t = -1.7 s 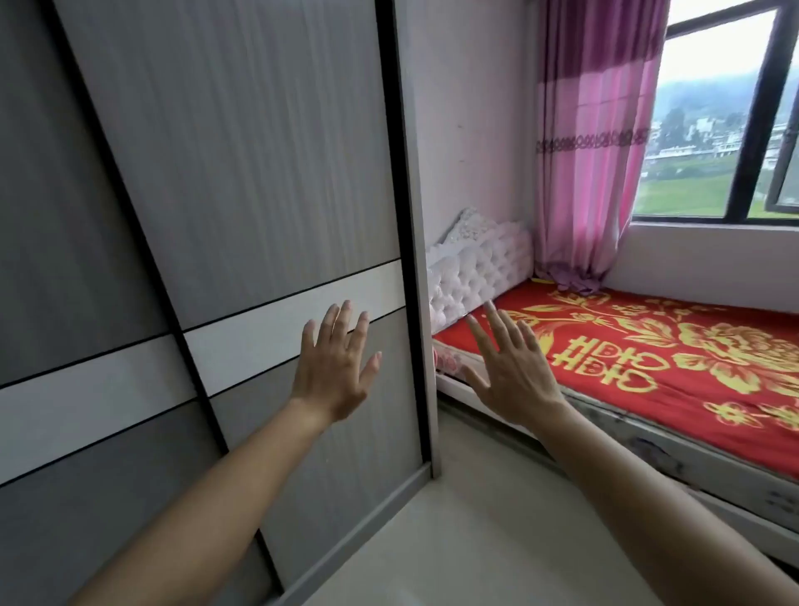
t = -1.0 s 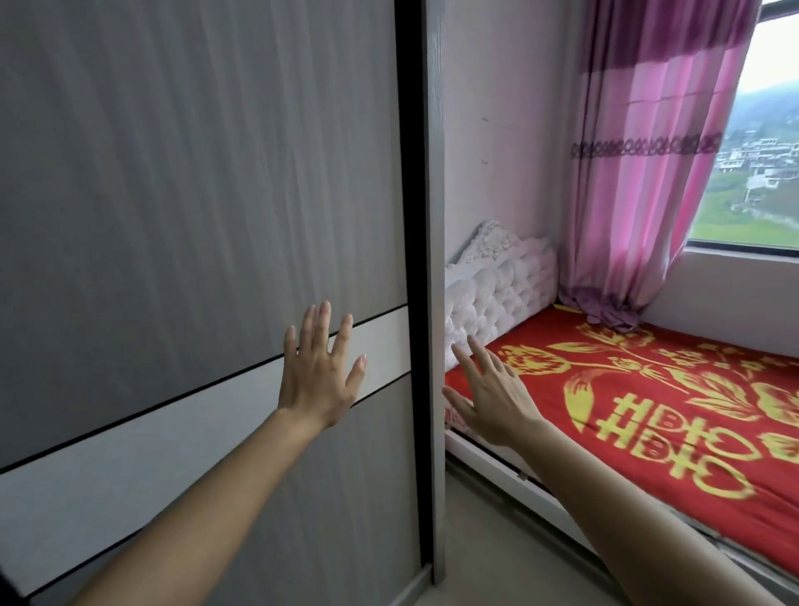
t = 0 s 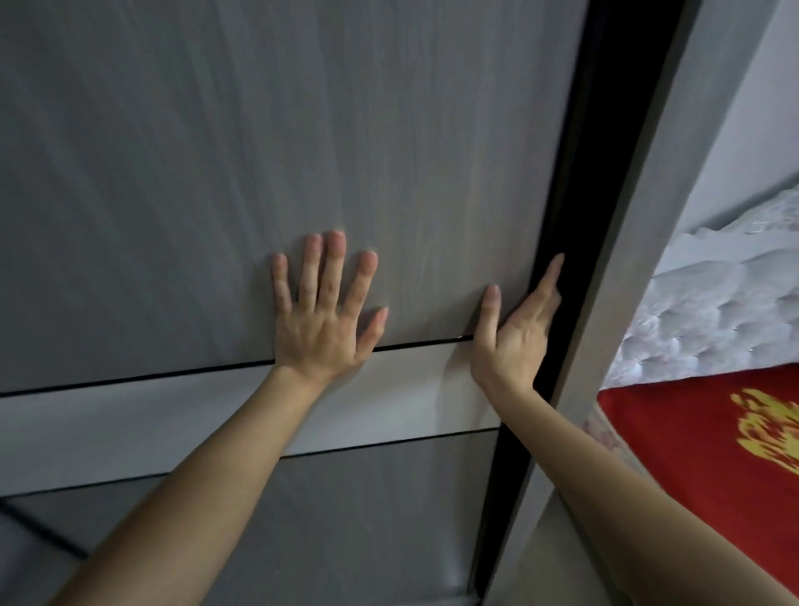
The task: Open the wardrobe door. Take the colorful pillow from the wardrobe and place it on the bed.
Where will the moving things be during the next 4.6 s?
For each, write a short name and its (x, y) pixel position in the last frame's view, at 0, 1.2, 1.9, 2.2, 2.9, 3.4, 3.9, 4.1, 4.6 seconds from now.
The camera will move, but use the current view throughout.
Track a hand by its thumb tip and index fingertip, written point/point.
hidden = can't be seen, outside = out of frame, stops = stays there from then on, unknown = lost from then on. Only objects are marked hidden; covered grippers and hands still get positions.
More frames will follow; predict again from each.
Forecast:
gray sliding wardrobe door with white stripe: (293, 294) outside outside outside outside hidden hidden hidden hidden
colorful patterned pillow: hidden (376, 490) (376, 490) (376, 490) (376, 490) (376, 490) (376, 490) (366, 492) (377, 469)
left hand: (383, 306)/(365, 252) outside outside outside (297, 416)/(301, 377) (343, 499)/(344, 469) (344, 542)/(348, 504) (344, 515)/(351, 501) (330, 467)/(337, 455)
right hand: (494, 286)/(563, 256) (125, 355)/(148, 310) outside outside (356, 442)/(382, 409) (387, 501)/(399, 474) (376, 547)/(384, 506) (385, 528)/(384, 505) (384, 473)/(380, 456)

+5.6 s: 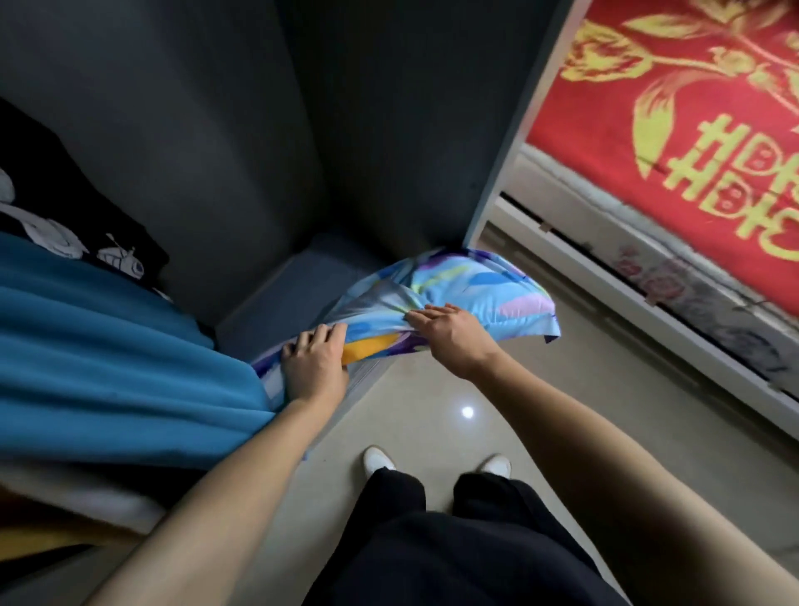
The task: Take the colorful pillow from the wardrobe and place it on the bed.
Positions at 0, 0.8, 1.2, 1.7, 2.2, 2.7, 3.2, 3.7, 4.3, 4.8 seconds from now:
colorful patterned pillow: (406, 312) (558, 351) (645, 275) (719, 130) (664, 37) outside (599, 92) (597, 95) (618, 31) (576, 71)
left hand: (337, 369)/(341, 333) (551, 405)/(553, 362) (668, 273)/(688, 235) (769, 74)/(778, 50) outside outside (590, 30)/(575, 29) (564, 57)/(545, 58) outside (548, 44)/(538, 41)
right hand: (427, 330)/(413, 319) (665, 370)/(639, 347) (781, 271)/(773, 245) outside outside outside (592, 84)/(597, 97) (631, 98)/(659, 112) (672, 7)/(681, 26) (595, 75)/(614, 69)

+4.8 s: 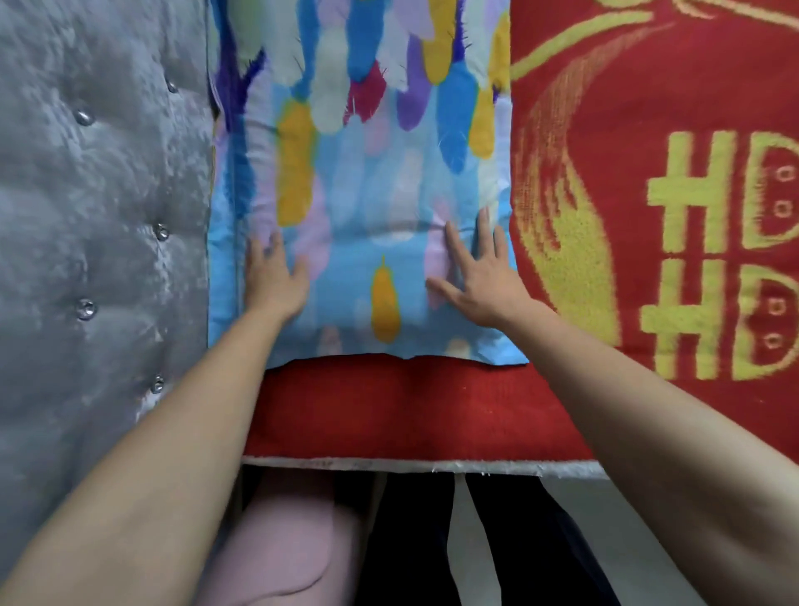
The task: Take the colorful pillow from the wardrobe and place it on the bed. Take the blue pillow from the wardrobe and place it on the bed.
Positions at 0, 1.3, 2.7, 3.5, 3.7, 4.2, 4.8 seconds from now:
colorful patterned pillow: (368, 156) (346, 152) stops

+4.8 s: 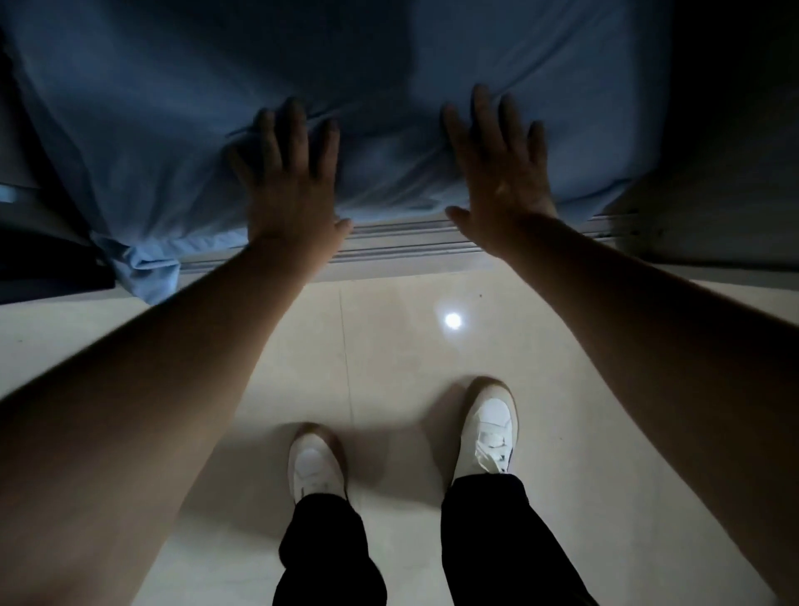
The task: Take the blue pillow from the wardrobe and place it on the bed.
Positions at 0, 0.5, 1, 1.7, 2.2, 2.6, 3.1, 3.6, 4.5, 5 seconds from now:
plain blue pillow: (356, 100) (343, 115) (411, 411) hidden hidden hidden hidden hidden hidden hidden
left hand: (344, 220)/(327, 126) (309, 243)/(311, 228) outside/(239, 563) unknown
right hand: (453, 205)/(457, 106) (455, 243)/(439, 199) outside/(574, 515) unknown

